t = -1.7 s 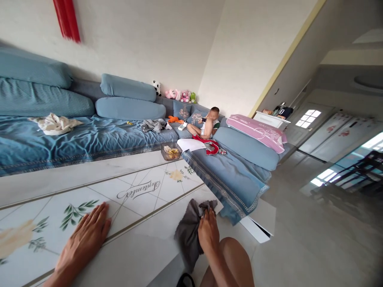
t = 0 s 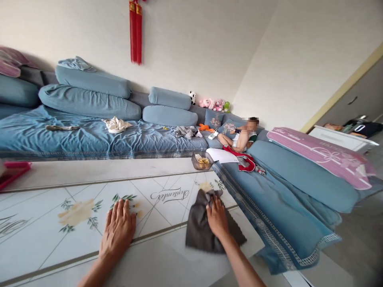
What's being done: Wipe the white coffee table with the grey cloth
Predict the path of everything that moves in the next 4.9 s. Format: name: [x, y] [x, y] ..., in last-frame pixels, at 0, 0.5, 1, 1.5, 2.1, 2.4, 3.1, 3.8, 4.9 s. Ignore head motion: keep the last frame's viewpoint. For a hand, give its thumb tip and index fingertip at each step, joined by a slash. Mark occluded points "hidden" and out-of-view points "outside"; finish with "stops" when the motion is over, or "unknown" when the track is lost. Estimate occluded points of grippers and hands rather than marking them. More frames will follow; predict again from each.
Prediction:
grey cloth: [206, 223] [201, 198] [201, 193] [202, 193] [187, 195] [205, 248] [202, 246] [165, 283] [131, 183]
left hand: [131, 215]/[127, 201] [132, 215]/[127, 201] [133, 215]/[127, 202] [133, 215]/[128, 202] [134, 214]/[128, 200] [131, 216]/[128, 200] outside outside outside
right hand: [206, 206]/[208, 197] [203, 189]/[206, 183] [203, 185]/[205, 180] [202, 186]/[203, 179] [188, 184]/[189, 177] [201, 225]/[198, 212] [196, 227]/[193, 212] [158, 263]/[152, 240] [122, 176]/[131, 169]

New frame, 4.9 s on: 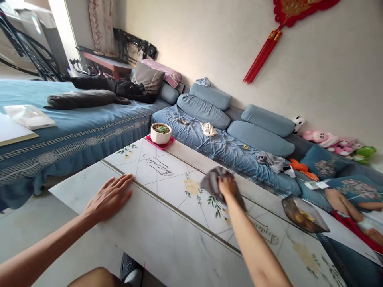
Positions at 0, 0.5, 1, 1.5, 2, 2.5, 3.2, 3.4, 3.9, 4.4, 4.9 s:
grey cloth: [220, 187] [236, 244] [170, 225] [203, 178] [218, 218] [160, 230] [182, 156] [170, 167] [239, 258] [177, 280] [203, 226]
left hand: [129, 190]/[133, 177] [127, 191]/[133, 178] [126, 189]/[133, 178] [126, 189]/[133, 178] [124, 189]/[126, 176] [122, 189]/[126, 176] [123, 189]/[128, 175] [122, 186]/[125, 174] [121, 185]/[123, 174] [119, 186]/[123, 179] [119, 185]/[123, 178]
right hand: [218, 177]/[222, 174] [232, 221]/[232, 209] [168, 207]/[170, 192] [201, 169]/[205, 165] [215, 201]/[217, 190] [156, 215]/[154, 198] [181, 150]/[184, 146] [170, 159]/[172, 153] [240, 256]/[243, 233] [179, 251]/[179, 229] [204, 213]/[208, 202]

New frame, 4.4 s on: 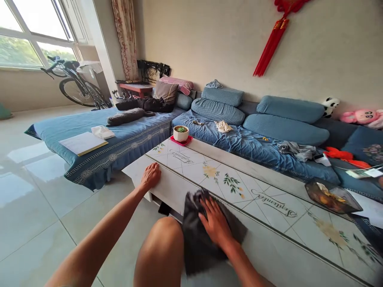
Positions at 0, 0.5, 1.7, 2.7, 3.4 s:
grey cloth: [203, 230] [222, 200] [222, 200] [239, 239] [223, 229]
right hand: [204, 212]/[202, 199] [221, 189]/[225, 183] [219, 188]/[221, 180] [234, 220]/[233, 204] [220, 218]/[217, 202]

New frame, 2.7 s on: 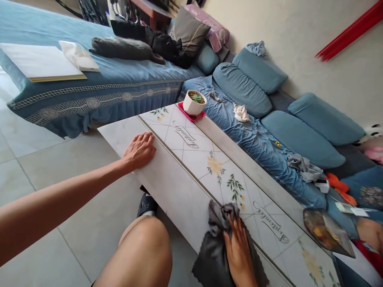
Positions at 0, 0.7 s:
grey cloth: [224, 251] [210, 237]
right hand: [224, 229]/[228, 211] [209, 223]/[212, 205]

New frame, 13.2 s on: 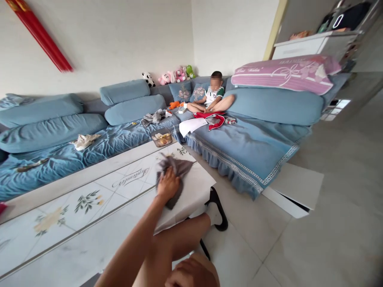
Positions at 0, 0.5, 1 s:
grey cloth: [172, 175] [167, 212] [200, 186]
left hand: [176, 178]/[174, 170] [162, 224]/[176, 209] [196, 202]/[206, 189]

